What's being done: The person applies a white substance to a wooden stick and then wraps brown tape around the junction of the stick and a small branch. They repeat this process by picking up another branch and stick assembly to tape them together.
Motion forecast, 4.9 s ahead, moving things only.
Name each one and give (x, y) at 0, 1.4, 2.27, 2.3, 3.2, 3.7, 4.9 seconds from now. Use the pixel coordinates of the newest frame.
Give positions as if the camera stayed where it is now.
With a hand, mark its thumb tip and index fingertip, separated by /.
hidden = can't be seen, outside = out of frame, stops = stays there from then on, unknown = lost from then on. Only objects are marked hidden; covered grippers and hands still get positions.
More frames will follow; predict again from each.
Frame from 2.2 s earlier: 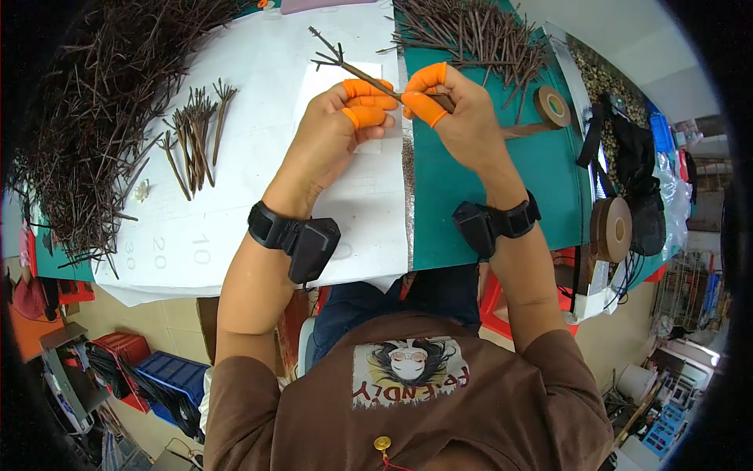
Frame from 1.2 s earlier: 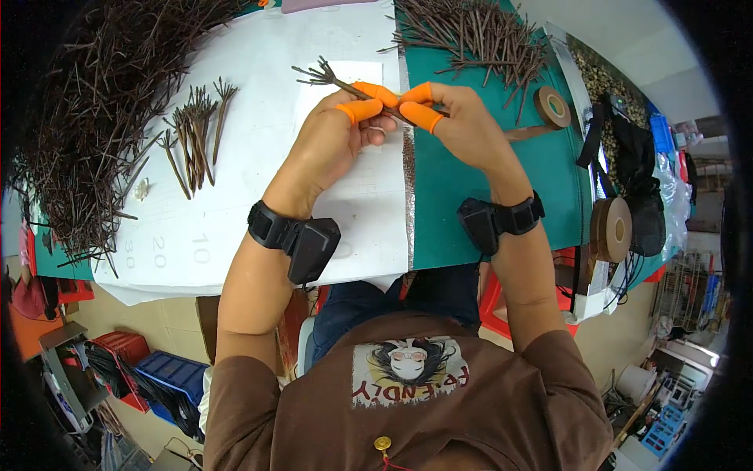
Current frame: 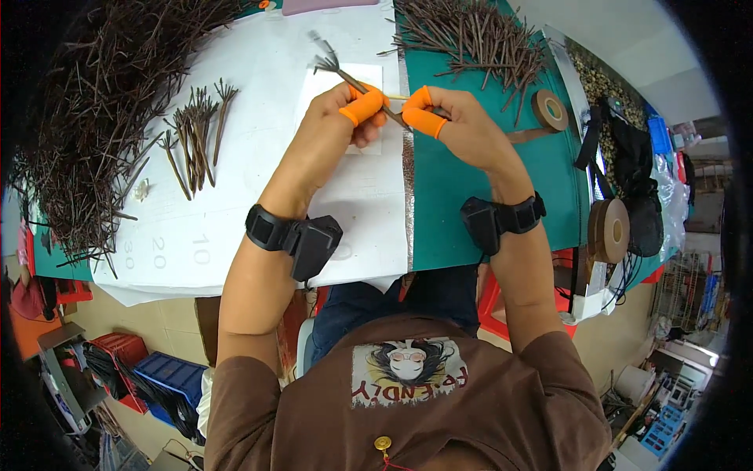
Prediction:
brown forked branch: (356, 86) (378, 76) (371, 90) (372, 91) (371, 88) (365, 91) (377, 74)
brown tape strip: (520, 137) (426, 131) (519, 151) (519, 150) (519, 148) (523, 150) (511, 148)
left hand: (378, 100)/(381, 103) (392, 110)/(391, 101) (381, 111)/(383, 118) (382, 111)/(384, 119) (392, 107)/(384, 119) (389, 108)/(390, 121) (398, 113)/(386, 117)
right hand: (411, 122)/(405, 117) (434, 111)/(423, 104) (408, 135)/(404, 122) (409, 134)/(405, 122) (406, 127)/(401, 123) (414, 131)/(407, 124) (415, 131)/(408, 125)

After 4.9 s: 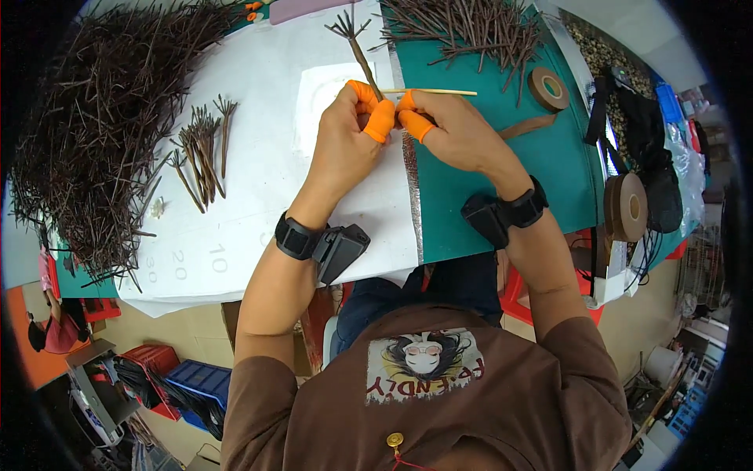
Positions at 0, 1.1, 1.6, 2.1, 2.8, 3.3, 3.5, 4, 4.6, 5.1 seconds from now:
brown forked branch: (367, 71) (321, 63) (323, 58) (334, 60) (460, 136) (470, 149) (464, 148) (347, 75) (346, 90) (335, 99)
brown tape strip: (518, 130) (539, 136) (493, 149) (481, 168) (510, 216) (488, 168) (437, 225) stops
left hand: (392, 107)/(383, 112) (356, 78)/(366, 83) (350, 72)/(366, 74) (364, 75)/(375, 79) (454, 167)/(448, 169) (463, 194)/(458, 193) (460, 183)/(457, 188) (386, 92)/(396, 89) (380, 93)/(390, 90) (380, 92)/(389, 88)
right hand: (413, 123)/(407, 117) (429, 81)/(422, 67) (469, 220)/(459, 204) (490, 251)/(482, 232) (486, 296)/(480, 275) (443, 270)/(429, 254) (500, 262)/(498, 242) (413, 115)/(416, 94) (417, 95)/(418, 85) (412, 108)/(410, 93)

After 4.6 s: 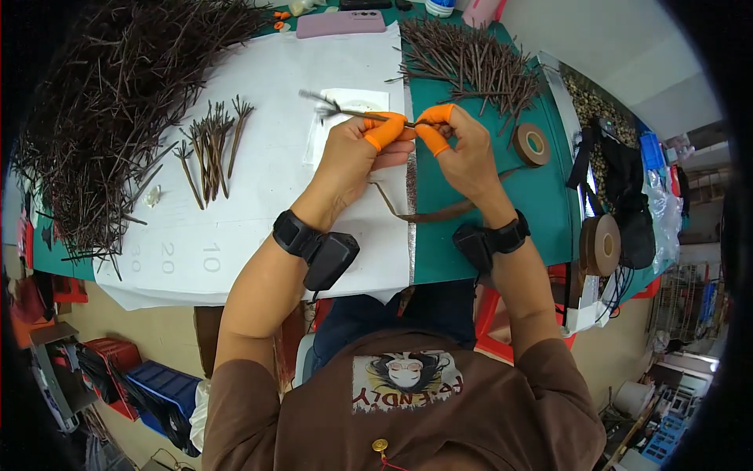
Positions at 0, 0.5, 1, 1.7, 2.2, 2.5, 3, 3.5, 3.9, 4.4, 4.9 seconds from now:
brown forked branch: (362, 115) (351, 122) (337, 110) (310, 98) (311, 97) (308, 97) (312, 97) (315, 98) (311, 98) stops
left hand: (393, 123)/(401, 122) (393, 123)/(400, 120) (377, 106)/(384, 103) (340, 92)/(350, 84) (347, 96)/(358, 88) (350, 90)/(359, 90) unknown
right hand: (425, 130)/(428, 121) (418, 141)/(419, 127) (432, 123)/(432, 111) (451, 110)/(447, 99) (450, 113)/(445, 105) (449, 115)/(444, 107) (449, 117)/(443, 109) stops

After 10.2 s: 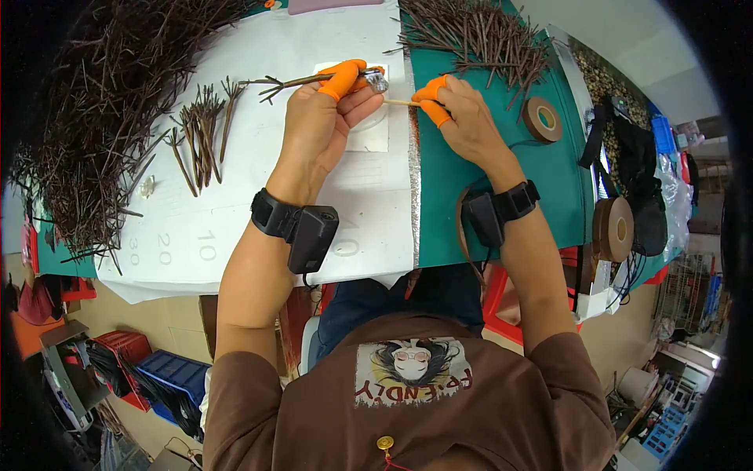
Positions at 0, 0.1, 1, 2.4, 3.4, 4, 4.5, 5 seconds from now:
brown forked branch: (312, 79) (309, 79) (307, 80) (305, 79) (311, 79) (338, 96) (339, 100) (349, 106)
left hand: (341, 80)/(357, 67) (340, 78)/(355, 66) (340, 73)/(357, 64) (339, 71)/(358, 64) (339, 74)/(357, 65) (359, 86)/(380, 84) (368, 92)/(385, 90) (391, 105)/(398, 99)
right hand: (431, 106)/(426, 98) (430, 106)/(426, 97) (441, 103)/(423, 95) (461, 83)/(448, 56) (521, 72)/(489, 41) (419, 111)/(422, 83) (412, 114)/(413, 93) (422, 111)/(423, 95)

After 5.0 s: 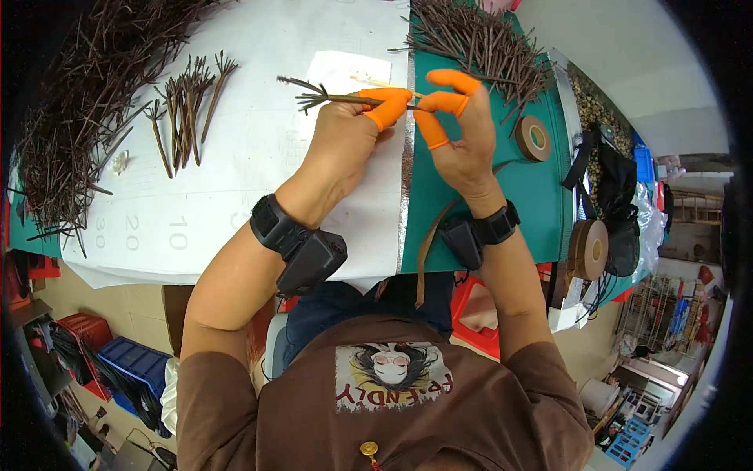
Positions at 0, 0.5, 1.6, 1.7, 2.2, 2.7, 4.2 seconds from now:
brown forked branch: (349, 99) (374, 81) (363, 86) (361, 84) (366, 86) (363, 84) hidden
left hand: (394, 104)/(400, 99) (412, 102)/(415, 94) (396, 96)/(399, 107) (391, 93)/(395, 105) (402, 100)/(403, 106) (384, 90)/(395, 85) (252, 75)/(242, 75)
right hand: (424, 115)/(429, 99) (434, 111)/(445, 94) (444, 96)/(445, 84) (441, 103)/(446, 85) (422, 115)/(429, 100) (423, 113)/(433, 90) (458, 84)/(461, 82)

